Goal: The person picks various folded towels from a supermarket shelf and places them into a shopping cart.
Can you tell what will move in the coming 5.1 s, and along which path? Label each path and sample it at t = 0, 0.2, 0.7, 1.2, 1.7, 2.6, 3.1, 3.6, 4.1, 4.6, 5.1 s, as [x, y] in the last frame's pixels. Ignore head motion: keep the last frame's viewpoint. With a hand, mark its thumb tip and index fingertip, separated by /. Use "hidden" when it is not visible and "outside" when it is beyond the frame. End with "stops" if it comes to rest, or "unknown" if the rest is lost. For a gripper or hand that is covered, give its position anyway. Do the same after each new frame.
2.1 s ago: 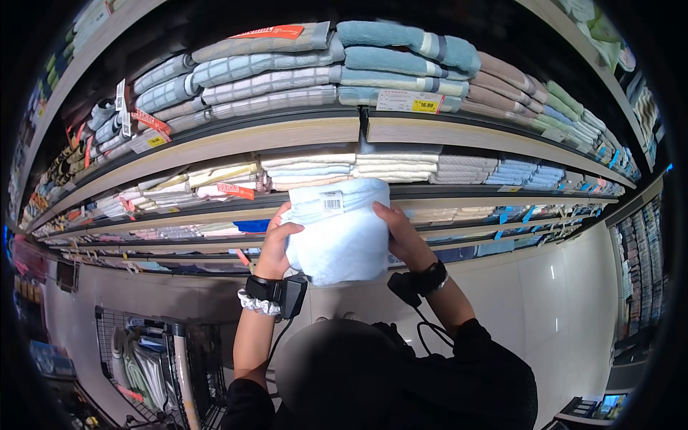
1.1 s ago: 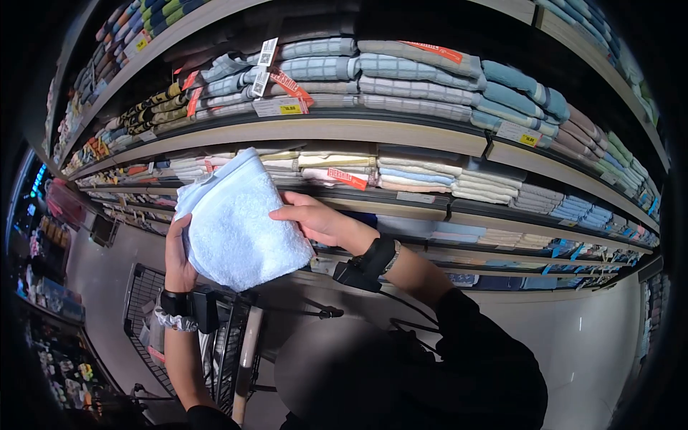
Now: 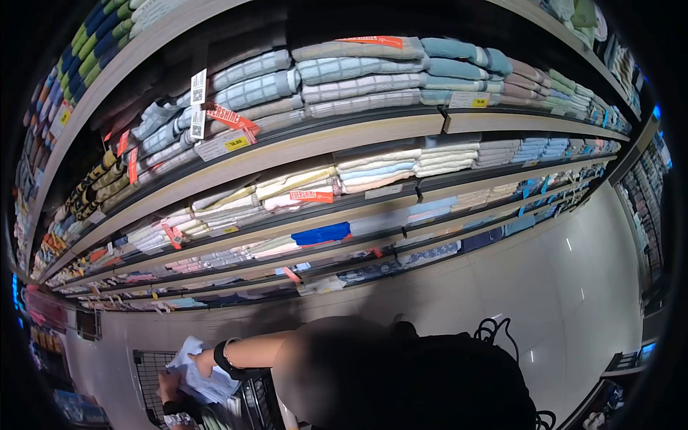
light blue folded towel: [200, 375] [217, 376] [212, 369] stops
light blue folded towel: hidden hidden hidden hidden hidden [464, 165] [461, 180] [463, 194] [455, 186] [440, 203] [434, 205]
left hand: [175, 373]/[175, 371] [178, 374]/[169, 368] [233, 237]/[234, 228] [410, 179]/[411, 174] [431, 154]/[432, 153] [445, 151]/[441, 159] [439, 179]/[433, 170] [444, 201]/[446, 188] [433, 183]/[419, 157] [407, 199]/[401, 185] [402, 205]/[397, 180]
right hand: [207, 379]/[193, 356] [207, 378]/[191, 364] [294, 263]/[285, 252] [467, 140]/[462, 143] [457, 121]/[452, 118] [483, 178]/[478, 175] [496, 179]/[484, 176] [483, 196]/[480, 184] [483, 189]/[484, 180] [469, 208]/[467, 189] [467, 224]/[458, 200]

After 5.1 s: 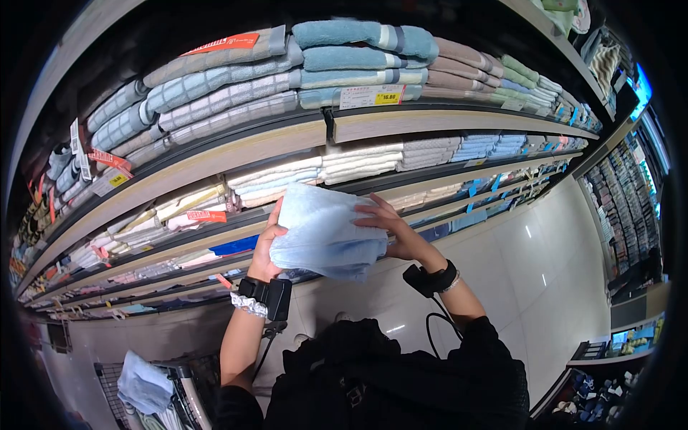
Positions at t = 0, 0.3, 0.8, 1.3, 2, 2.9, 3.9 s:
light blue folded towel: [327, 231] [316, 231] [308, 226] [285, 233] [277, 256] [189, 255] [115, 408]
left hand: [285, 233]/[288, 199] [276, 236]/[282, 203] [266, 235]/[266, 195] [232, 251]/[228, 203] [237, 268]/[238, 249] [138, 268]/[135, 240] outside/[109, 424]
right hand: [371, 254]/[356, 227] [363, 245]/[349, 221] [350, 209]/[354, 193] [329, 204]/[309, 207] [298, 222]/[291, 230] [205, 227]/[195, 223] [108, 389]/[93, 362]

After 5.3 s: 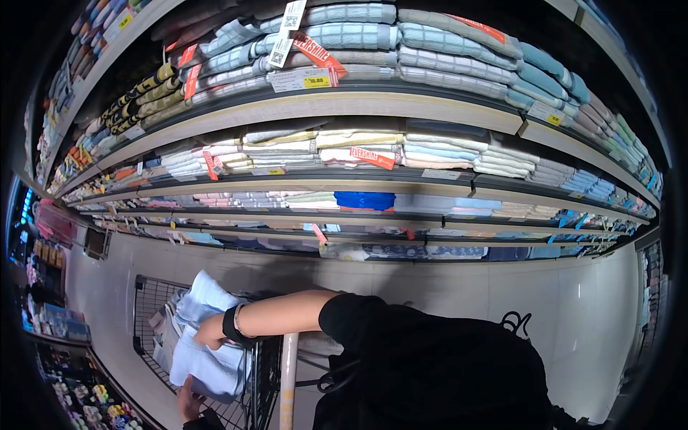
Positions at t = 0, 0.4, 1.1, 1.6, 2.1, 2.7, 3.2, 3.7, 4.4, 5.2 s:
light blue folded towel: [212, 363] [238, 354] stops
light blue folded towel: hidden hidden hidden hidden [458, 150] [462, 172] [462, 183] [465, 187] [473, 185] [468, 187]
left hand: [187, 380]/[185, 376] [146, 320]/[140, 307] [426, 122]/[426, 127] [420, 110]/[423, 114] [434, 163]/[434, 151] [438, 170]/[432, 162] [437, 192]/[434, 176] [439, 181]/[441, 174] [448, 162]/[443, 149] [435, 173]/[448, 161]
right hand: [220, 342]/[213, 343] [249, 284]/[232, 266] [493, 131]/[486, 129] [489, 117]/[482, 114] [485, 136]/[477, 133] [490, 176]/[482, 159] [486, 190]/[479, 181] [496, 200]/[497, 189] [502, 194]/[506, 182] [500, 172]/[491, 163]

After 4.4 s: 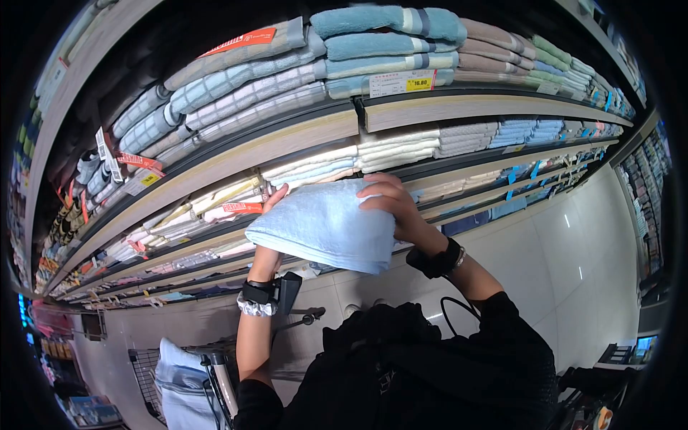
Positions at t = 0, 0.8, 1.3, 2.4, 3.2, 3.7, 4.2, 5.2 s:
light blue folded towel: [324, 225] [328, 221] [331, 228] [296, 280] [143, 410] [158, 414] [159, 429] [183, 412]
left hand: [286, 208]/[285, 189] [279, 224]/[291, 204] [297, 231]/[294, 207] [277, 301]/[267, 270] [137, 420]/[130, 409] [157, 427]/[147, 418] outside outside
right hand: [367, 221]/[366, 208] [372, 186]/[364, 174] [363, 202]/[358, 193] [339, 245]/[322, 244] [139, 380]/[136, 367] [169, 400]/[159, 377] [171, 414]/[163, 397] [175, 399]/[176, 392]

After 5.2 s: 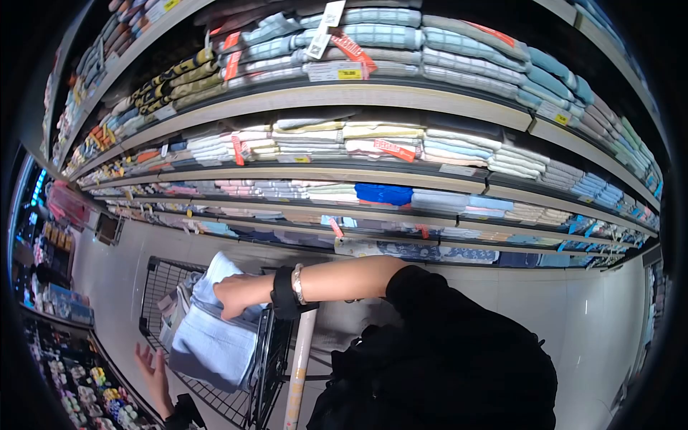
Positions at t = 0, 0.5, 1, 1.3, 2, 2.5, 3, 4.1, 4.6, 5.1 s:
light blue folded towel: hidden hidden hidden hidden [468, 134] [483, 151] [484, 167] [482, 176] [492, 177] [497, 172]
left hand: [158, 351]/[139, 341] [347, 171]/[349, 161] [447, 121]/[446, 123] [438, 115]/[441, 121] [447, 129]/[450, 134] [457, 137]/[460, 138] [465, 167]/[462, 164] [462, 174]/[463, 166] [465, 150]/[465, 143] [465, 178]/[463, 148]
right hand: [233, 312]/[237, 304] [458, 134]/[457, 129] [512, 131]/[504, 132] [502, 125]/[491, 126] [492, 127]/[485, 124] [507, 161]/[500, 155] [510, 182]/[504, 178] [506, 194]/[505, 183] [512, 189]/[518, 176] [528, 176]/[528, 161]

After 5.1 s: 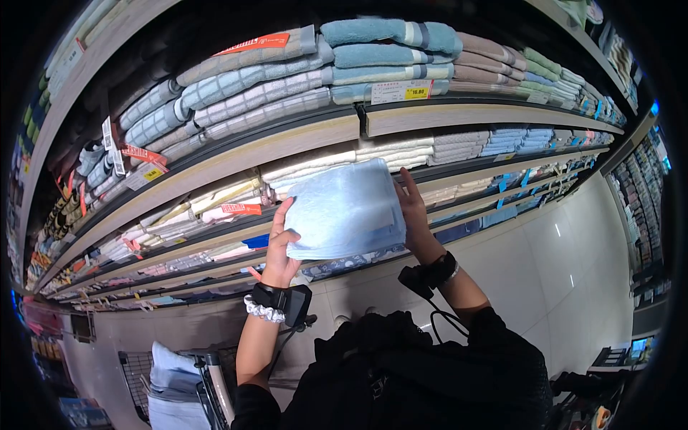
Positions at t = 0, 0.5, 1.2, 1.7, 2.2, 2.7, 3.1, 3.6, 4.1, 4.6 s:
light blue folded towel: [344, 211] [345, 215] [368, 223] [324, 255] [197, 365] outside outside outside outside outside
left hand: [298, 238]/[294, 198] [306, 245]/[288, 201] [334, 251]/[336, 223] [298, 274]/[300, 258] [185, 396]/[178, 375] outside outside outside outside outside
right hand: [391, 198]/[396, 171] [390, 204]/[381, 189] [404, 211]/[391, 200] [361, 228]/[345, 216] [213, 335]/[198, 304] outside/[135, 425] outside outside outside outside

